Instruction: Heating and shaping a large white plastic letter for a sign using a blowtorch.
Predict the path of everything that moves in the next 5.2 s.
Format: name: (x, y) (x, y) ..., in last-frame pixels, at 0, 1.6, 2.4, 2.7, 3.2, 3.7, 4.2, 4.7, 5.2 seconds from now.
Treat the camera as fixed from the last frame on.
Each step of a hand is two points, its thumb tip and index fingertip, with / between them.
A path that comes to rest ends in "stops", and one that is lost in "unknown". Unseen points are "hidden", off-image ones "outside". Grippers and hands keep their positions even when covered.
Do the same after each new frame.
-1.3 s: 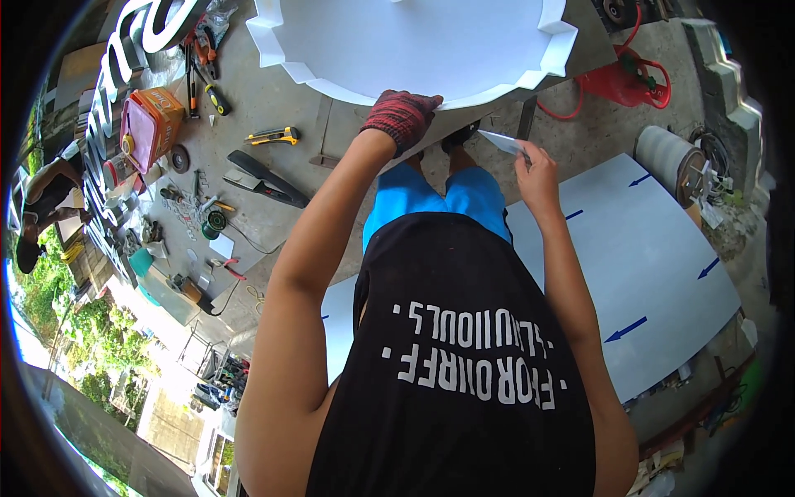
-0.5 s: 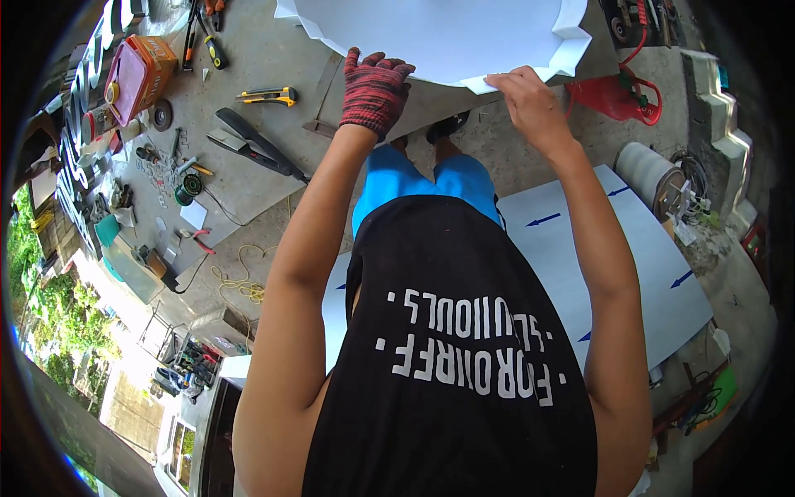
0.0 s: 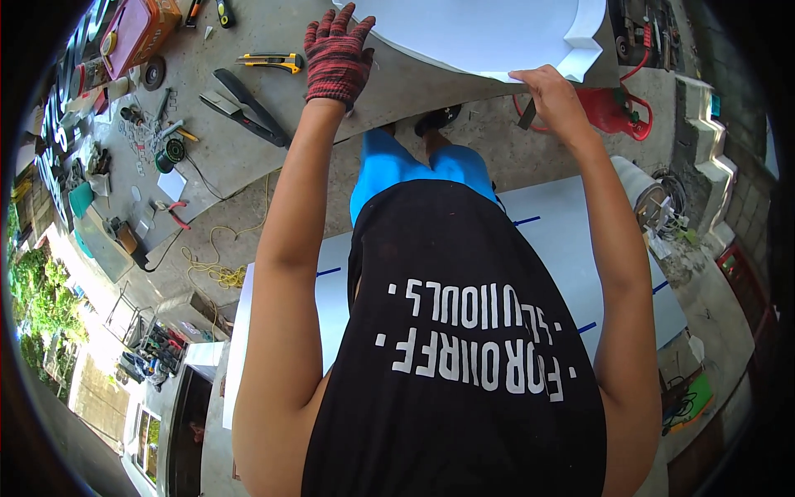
small white plastic square: (504, 77) (451, 63) (441, 63) (443, 64) (422, 53) (417, 49) (406, 49) (404, 44) (457, 47)
left hand: (368, 49)/(374, 16) (397, 34)/(357, 18) (392, 38)/(358, 20) (395, 35)/(358, 18) (379, 30)/(353, 13) (373, 27)/(356, 17) (375, 23)/(357, 17) (377, 23)/(357, 18) (366, 23)/(349, 17)
right hand: (533, 82)/(516, 71) (469, 69)/(452, 56) (461, 72)/(445, 61) (466, 71)/(448, 58) (443, 60)/(428, 50) (438, 57)/(424, 44) (427, 57)/(409, 41) (427, 52)/(408, 38) (491, 68)/(476, 51)

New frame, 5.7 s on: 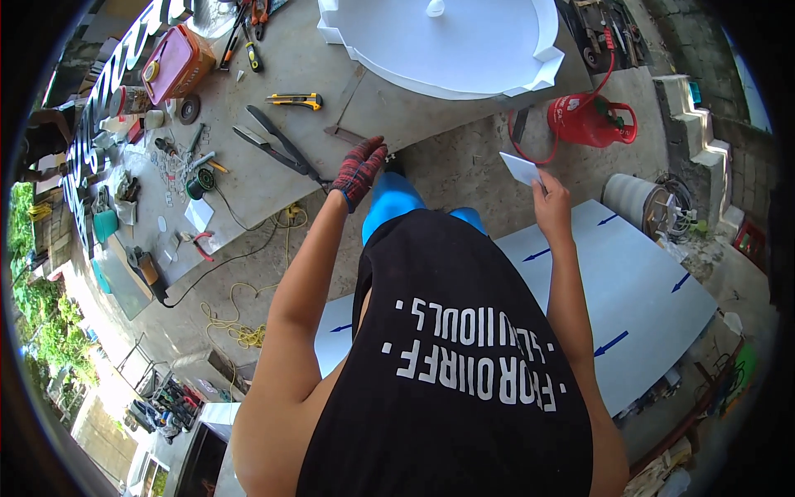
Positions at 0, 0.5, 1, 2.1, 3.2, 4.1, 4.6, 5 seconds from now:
small white plastic square: (519, 169) (506, 279) (506, 261) (513, 186) (514, 154) (417, 80) (428, 72) (487, 164)
left hand: (383, 150)/(380, 139) (439, 257)/(436, 240) (419, 148)/(408, 115) (461, 104)/(468, 97) (433, 100)/(438, 98) (382, 72)/(376, 81) (375, 80)/(373, 89) (371, 135)/(374, 138)
right hand: (536, 181)/(537, 169) (518, 284)/(517, 277) (518, 269)/(518, 261) (528, 199)/(526, 190) (532, 164)/(529, 155) (440, 90)/(429, 82) (450, 88)/(441, 77) (507, 174)/(502, 164)

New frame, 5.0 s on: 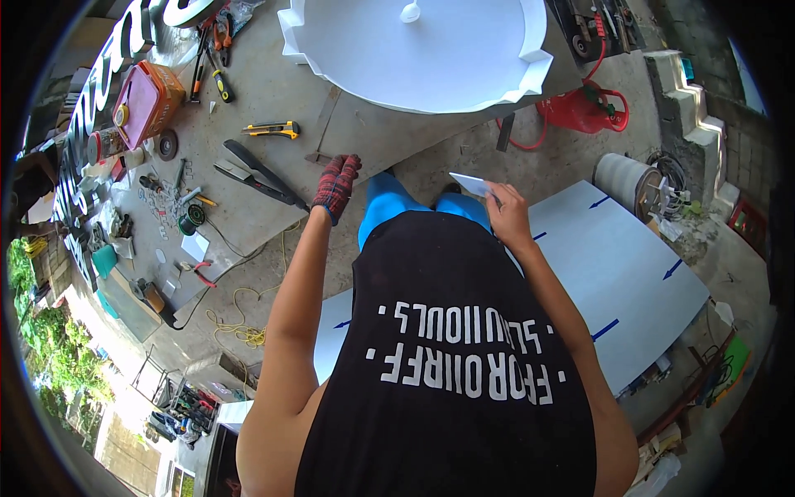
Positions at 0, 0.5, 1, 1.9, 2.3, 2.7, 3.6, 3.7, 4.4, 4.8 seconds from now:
small white plastic square: (471, 185) (547, 235) (561, 215) (584, 106) (559, 117) (437, 154) (330, 152) stops
left hand: (352, 158)/(356, 158) (474, 220)/(466, 213) (430, 145)/(410, 130) (483, 121)/(471, 103) (538, 136)/(521, 118) (426, 169)/(424, 162) (419, 122)/(401, 113) (415, 120)/(395, 108) (465, 212)/(455, 207) (490, 222)/(479, 216)
right hand: (491, 194)/(486, 183) (548, 240)/(548, 231) (563, 221)/(562, 211) (594, 105)/(589, 98) (570, 110)/(564, 109) (542, 136)/(529, 128) (565, 130)/(559, 126) (566, 131)/(560, 127) (608, 60)/(604, 57) (591, 35)/(597, 33)

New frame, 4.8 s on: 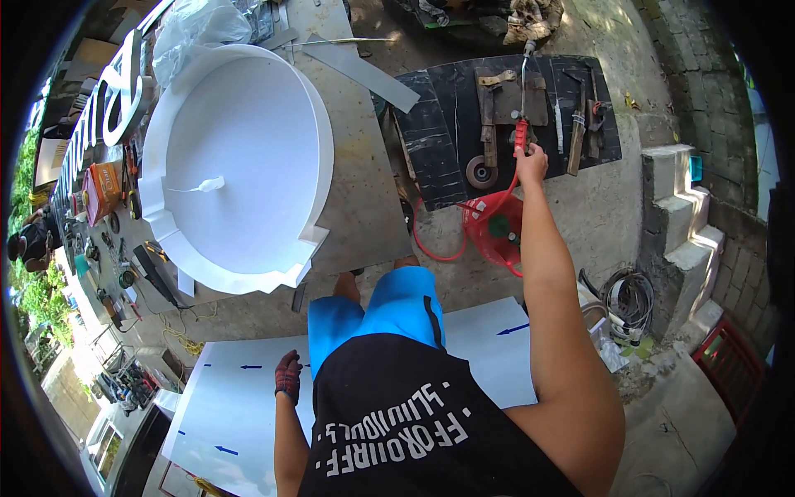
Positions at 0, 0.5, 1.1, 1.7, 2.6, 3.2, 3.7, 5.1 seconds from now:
red-handled blowtorch: (523, 112) (532, 109) (474, 250) (344, 374) (288, 351) (295, 337) (295, 335) (284, 333)
left hand: (296, 361)/(296, 351) (308, 374)/(308, 367) (231, 298)/(220, 280) (233, 270)/(248, 256) (207, 267)/(224, 259) (204, 309)/(203, 299) (221, 328)/(223, 319) (221, 325)/(224, 318)
right hand: (516, 148)/(530, 144) (525, 138)/(539, 139) (473, 287)/(488, 277) (369, 387)/(378, 378) (325, 374)/(331, 363) (332, 356)/(336, 344) (335, 354)/(339, 342) (325, 353)/(328, 341)

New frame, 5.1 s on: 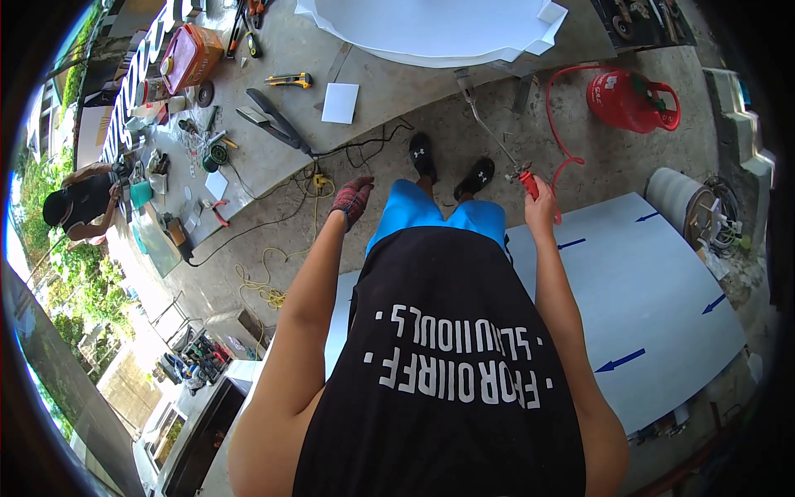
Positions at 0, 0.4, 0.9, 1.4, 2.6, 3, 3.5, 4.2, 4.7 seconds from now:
red-handled blowtorch: (499, 144) (489, 144) (478, 148) (473, 153) (478, 150) (488, 148) (498, 147) (505, 145) (495, 144)
left hand: (369, 187)/(372, 181) (368, 186)/(371, 180) (453, 186)/(446, 181) (479, 190)/(472, 190) (486, 185)/(478, 188) (496, 185)/(488, 191) (506, 184)/(499, 189) (512, 184)/(507, 189) (504, 183)/(500, 188)
right hand: (530, 191)/(534, 174) (519, 194)/(526, 177) (508, 201)/(514, 182) (498, 204)/(505, 185) (502, 204)/(509, 186) (511, 204)/(519, 185) (521, 203)/(529, 186) (528, 200)/(536, 182) (521, 199)/(529, 181)

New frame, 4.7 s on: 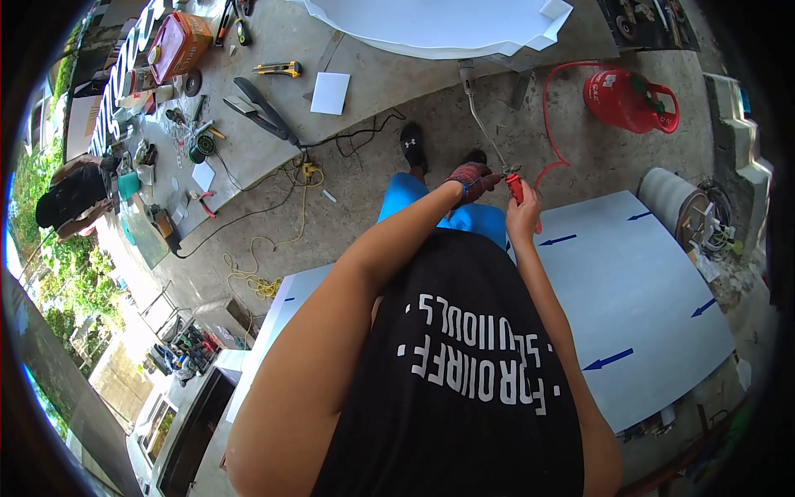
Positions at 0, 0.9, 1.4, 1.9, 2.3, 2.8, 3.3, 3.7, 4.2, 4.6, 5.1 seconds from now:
red-handled blowtorch: (489, 139) (476, 140) (469, 139) (463, 137) (469, 138) (478, 140) (486, 140) (491, 140) (493, 139) (488, 139) (481, 139)
left hand: (497, 179)/(492, 184) (484, 178)/(480, 182) (479, 177)/(475, 181) (473, 177)/(469, 180) (478, 177)/(473, 182) (485, 179)/(480, 186) (492, 179)/(487, 185) (498, 180)/(494, 185) (500, 179)/(494, 185) (493, 179)/(490, 183) (488, 178)/(484, 183)
right hand: (513, 196)/(522, 178) (502, 195)/(509, 176) (495, 194)/(504, 176) (491, 195)/(499, 176) (495, 195)/(503, 176) (502, 197)/(510, 179) (508, 198)/(517, 180) (513, 197)/(522, 179) (515, 197)/(524, 179) (511, 197)/(519, 179) (506, 196)/(514, 178)

